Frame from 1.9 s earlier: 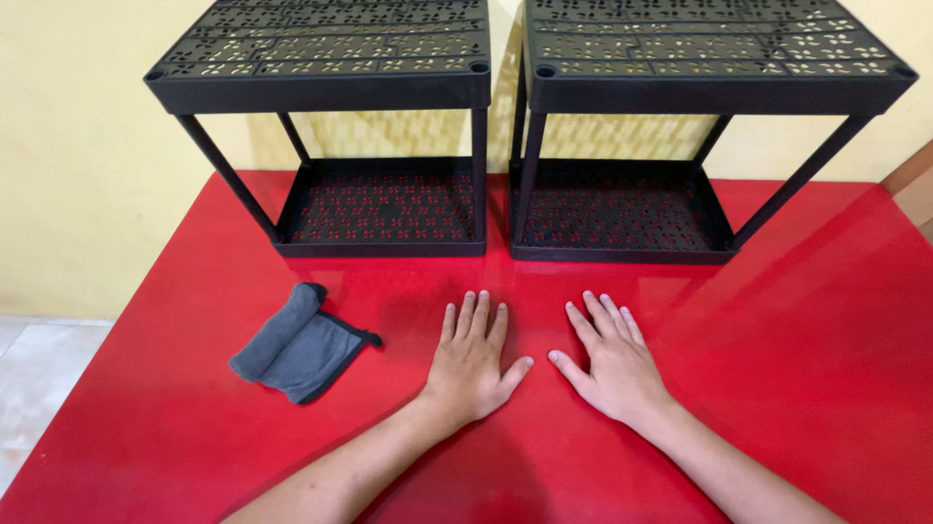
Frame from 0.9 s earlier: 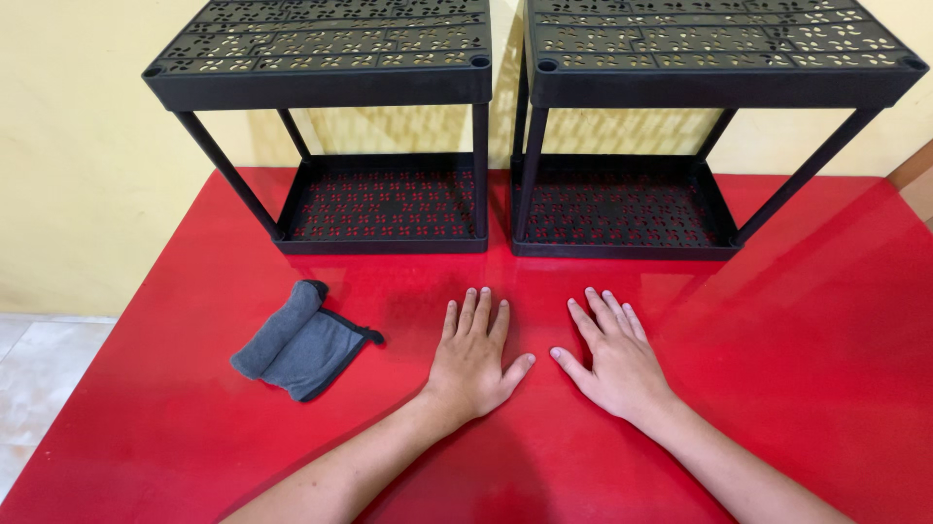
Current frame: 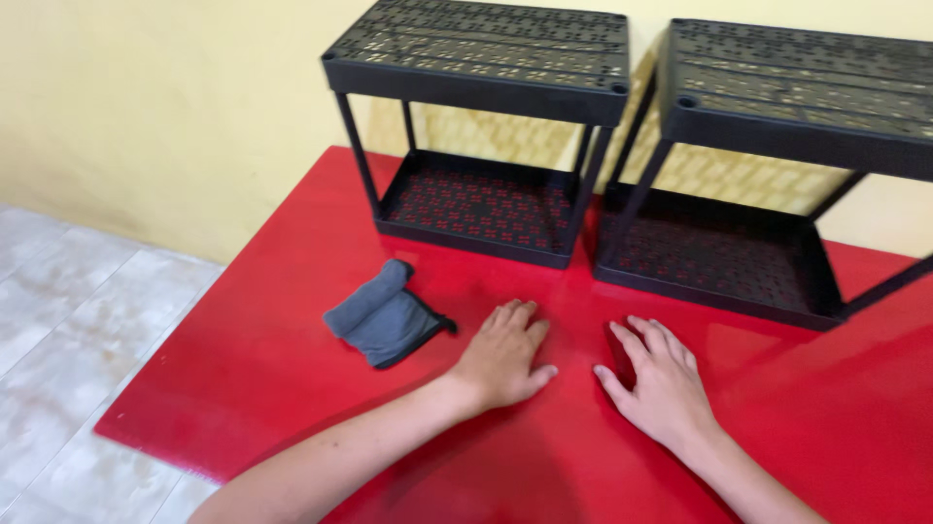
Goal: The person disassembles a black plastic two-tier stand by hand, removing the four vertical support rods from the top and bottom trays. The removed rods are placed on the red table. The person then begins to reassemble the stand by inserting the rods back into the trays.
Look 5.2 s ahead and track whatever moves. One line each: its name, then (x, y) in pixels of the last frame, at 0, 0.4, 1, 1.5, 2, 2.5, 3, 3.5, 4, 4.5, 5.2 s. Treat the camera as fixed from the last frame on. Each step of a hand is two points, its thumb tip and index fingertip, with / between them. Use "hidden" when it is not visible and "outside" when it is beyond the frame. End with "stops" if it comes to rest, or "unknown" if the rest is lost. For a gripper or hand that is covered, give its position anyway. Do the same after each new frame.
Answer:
gray cloth: (385, 317) (404, 303) (316, 311) (312, 318) stops
black two-tier plastic stand: (765, 175) (765, 175) (765, 175) (765, 175) (765, 175) (779, 188) (806, 228) (864, 213) (928, 321) (870, 315) (851, 321)
black support rod: (633, 131) (633, 131) (633, 131) (633, 131) hidden hidden hidden (688, 102) (758, 190) (773, 334) (832, 382)
black support rod: (835, 195) (835, 195) (835, 195) (835, 195) (835, 195) (837, 218) (854, 257) (891, 234) (932, 209) outside (922, 186)
left hand: (551, 371)/(542, 320) (412, 316)/(393, 271) (299, 347)/(293, 296) (468, 325)/(448, 260) (644, 200)/(640, 129) (631, 191)/(635, 162) (648, 208)/(660, 173) (748, 281)/(790, 244) (803, 457)/(879, 468) (788, 493)/(865, 501) (759, 471)/(810, 459)
right hand: (600, 371)/(618, 321) (465, 341)/(461, 295) (374, 327)/(367, 305) (511, 307)/(508, 278) (873, 291)/outside (909, 282)/outside outside outside outside outside (917, 520)/outside

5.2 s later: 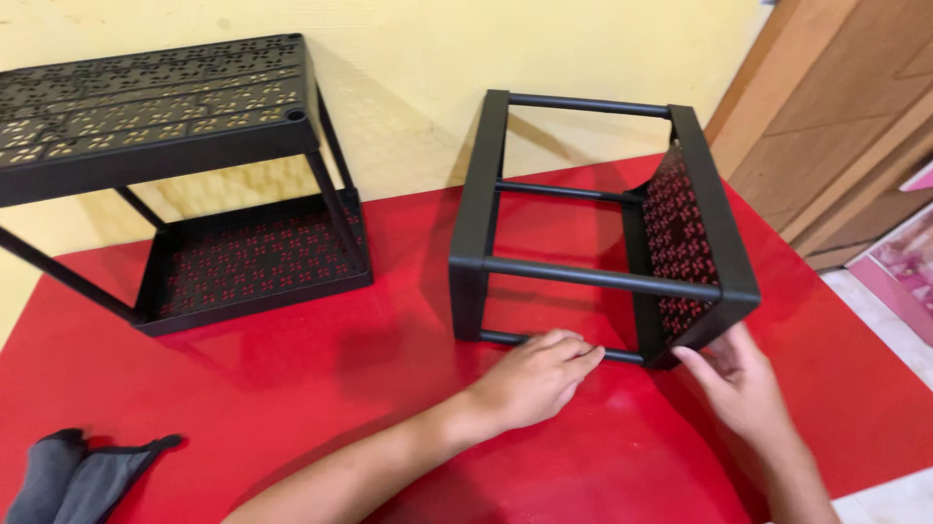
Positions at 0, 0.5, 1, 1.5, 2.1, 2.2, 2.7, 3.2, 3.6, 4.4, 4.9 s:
black two-tier plastic stand: (583, 230) (588, 226) (602, 231) (598, 227) (589, 227) stops
black support rod: (601, 278) (586, 267) (610, 282) (610, 281) (605, 276) (605, 274) (612, 281) (612, 283) (614, 279) stops
black support rod: (589, 105) (583, 96) (584, 108) (577, 102) (568, 108) (567, 102) (567, 102) (567, 105) (558, 101) stops
left hand: (573, 379)/(597, 352) (489, 277)/(489, 219) (496, 283)/(488, 244) (498, 283)/(489, 248) (494, 292)/(492, 246) (493, 289)/(492, 246) (493, 295)/(489, 252) (493, 295)/(492, 254) (503, 301)/(501, 255) stops
right hand: (680, 353)/(707, 296) (535, 277)/(538, 257) (502, 286)/(523, 282) (502, 282)/(524, 281) (504, 290)/(536, 301) (502, 289)/(535, 300) (502, 296)/(521, 283) (510, 297)/(535, 280) (514, 296)/(529, 293) (524, 296)/(550, 284) (519, 299)/(540, 297)

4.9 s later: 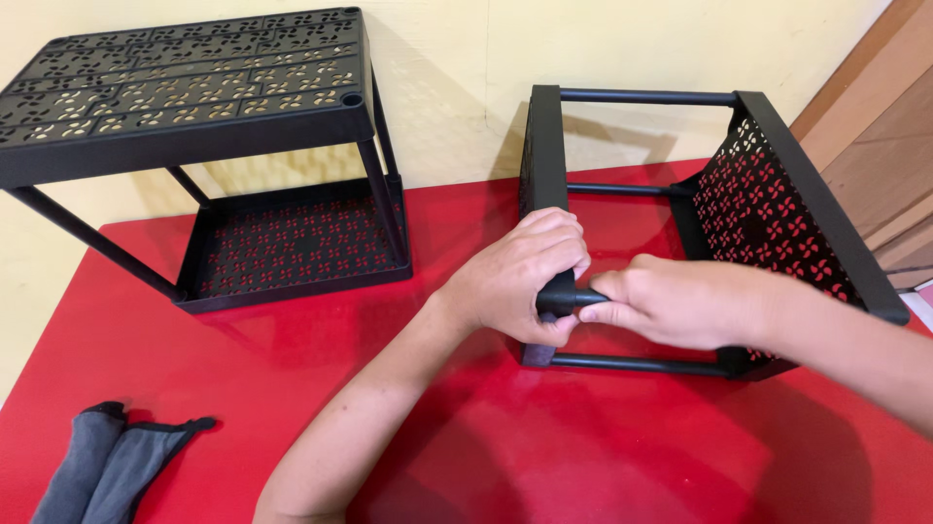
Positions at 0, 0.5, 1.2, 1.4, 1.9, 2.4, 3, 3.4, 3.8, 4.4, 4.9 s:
black two-tier plastic stand: (674, 236) (674, 235) (702, 231) (680, 237) (689, 219) (688, 219) (679, 221) (676, 222) (678, 219) (675, 229) (674, 230)
black support rod: (711, 306) (715, 300) (718, 302) (694, 294) (673, 277) (674, 279) (663, 276) (661, 280) (663, 275) (660, 279) (651, 277)
black support rod: (647, 96) (647, 98) (672, 99) (660, 94) (685, 89) stops
left hand: (569, 319)/(574, 274) (568, 315)/(574, 271) (760, 340)/(732, 297) (815, 329)/(808, 306) (818, 318)/(784, 294) (805, 301)/(785, 296) (816, 323)/(772, 310) (807, 325)/(765, 306) (803, 320)/(767, 306) (797, 327)/(756, 314) (789, 327)/(740, 311)
right hand: (587, 317)/(607, 315) (601, 311)/(610, 297) (850, 332)/(916, 266) (822, 333)/(880, 264) (805, 324)/(882, 273) (802, 329)/(880, 280) (797, 330)/(877, 279) (796, 332)/(870, 278) (800, 331)/(876, 279) (790, 341)/(868, 288) (780, 347)/(863, 294)

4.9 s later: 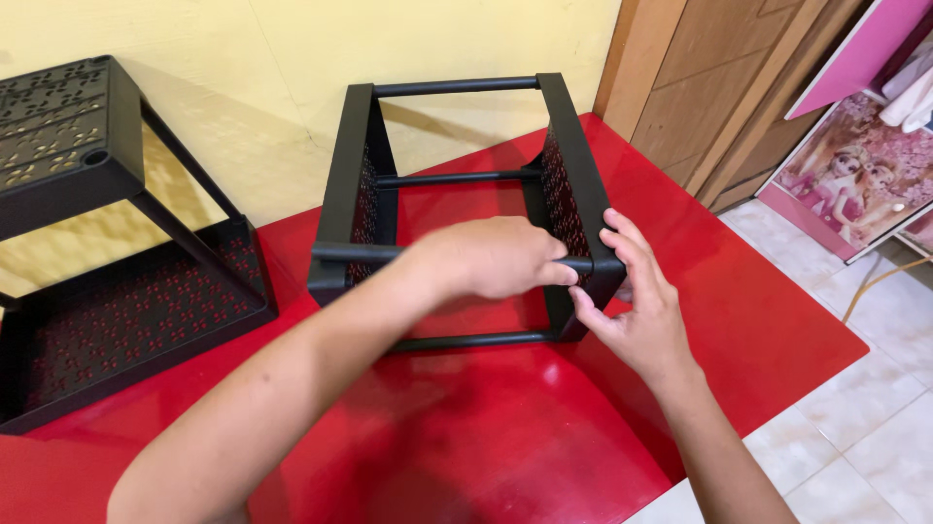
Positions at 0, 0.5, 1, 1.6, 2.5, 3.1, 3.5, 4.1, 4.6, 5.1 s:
black two-tier plastic stand: (466, 213) (443, 222) (443, 222) (443, 222) (443, 222) (443, 222) (434, 236) (422, 281) (465, 282) (471, 305)
black support rod: (452, 259) (491, 245) (628, 247) (671, 253) (658, 258) (661, 292) stops
black support rod: (456, 86) (429, 89) (429, 89) (429, 89) (429, 89) (429, 89) (406, 105) (339, 139) (390, 141) (391, 161)
left hand: (568, 273)/(537, 269) (575, 305)/(589, 250) (704, 320)/(795, 258) (674, 323)/(678, 275) (662, 372)/(643, 313) (371, 365)/(356, 342) (337, 324)/(315, 276) (261, 291)/(253, 265) (324, 192)/(307, 154) (318, 202)/(305, 165)
right hand: (575, 292)/(610, 231) (587, 302)/(617, 219) (712, 334)/(724, 318) (708, 293)/(717, 284) (679, 299)/(700, 274) (584, 293)/(613, 225) (561, 288)/(578, 224) (506, 272)/(494, 204) (329, 158)/(345, 161) (332, 187)/(351, 183)

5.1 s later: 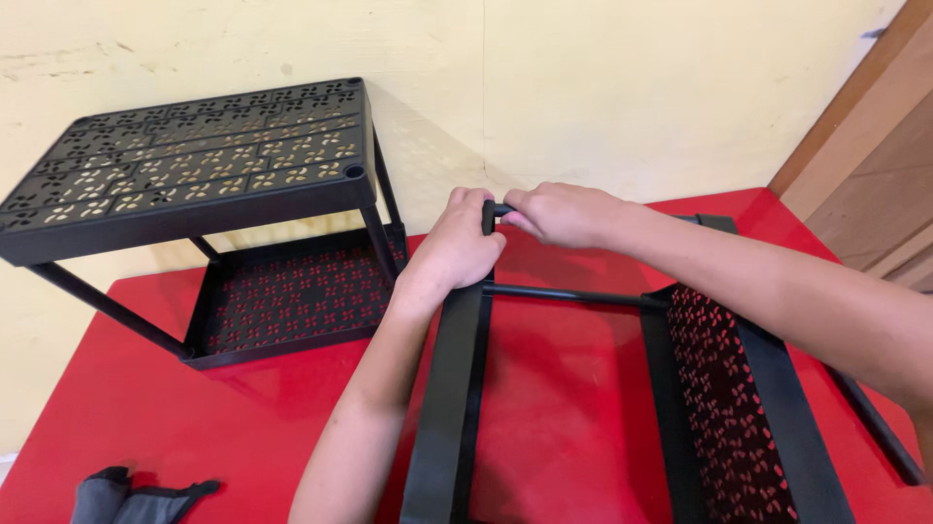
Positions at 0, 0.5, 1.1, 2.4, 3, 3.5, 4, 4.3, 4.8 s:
black two-tier plastic stand: (620, 371) (626, 376) (626, 383) (628, 388) (630, 385) (631, 388) (633, 389) stops
black support rod: (598, 215) (598, 217) (596, 220) (597, 226) (600, 228) (602, 231) (600, 230) (606, 236) (619, 216)
left hand: (496, 234)/(488, 195) (499, 236)/(490, 205) (493, 249)/(497, 213) (491, 256)/(493, 224) (490, 257)/(491, 226) (493, 258)/(494, 225) (491, 263)/(492, 230) stops
right hand: (507, 221)/(522, 218) (499, 223)/(519, 215) (502, 228)/(528, 232) (503, 237)/(524, 234) (509, 235)/(533, 227) (503, 240)/(524, 234) (504, 237)/(533, 245) (506, 243)/(531, 234) (519, 219)/(549, 222)

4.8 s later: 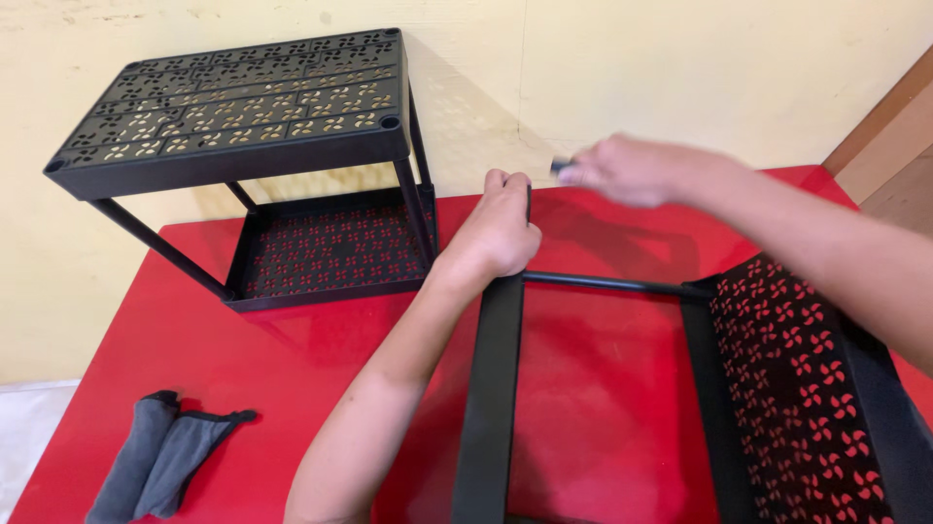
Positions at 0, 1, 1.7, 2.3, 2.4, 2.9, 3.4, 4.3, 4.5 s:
black two-tier plastic stand: (663, 367) (651, 359) (650, 360) (645, 359) (644, 357) (648, 357) (649, 357) (748, 380) (748, 380)
black support rod: (663, 178) (652, 177) (640, 192) (641, 186) (637, 186) (637, 181) (636, 178) outside outside
left hand: (524, 227)/(525, 196) (751, 218)/(742, 176) (761, 221)/(744, 208) (761, 225)/(733, 220) (762, 225)/(732, 218) (756, 224)/(728, 215) (748, 216)/(732, 204) outside outside
right hand: (556, 181)/(586, 187) (797, 224)/(835, 164) (783, 259)/(820, 190) (783, 259)/(813, 191) (780, 260)/(809, 191) (780, 260)/(810, 190) (787, 262)/(814, 193) outside outside

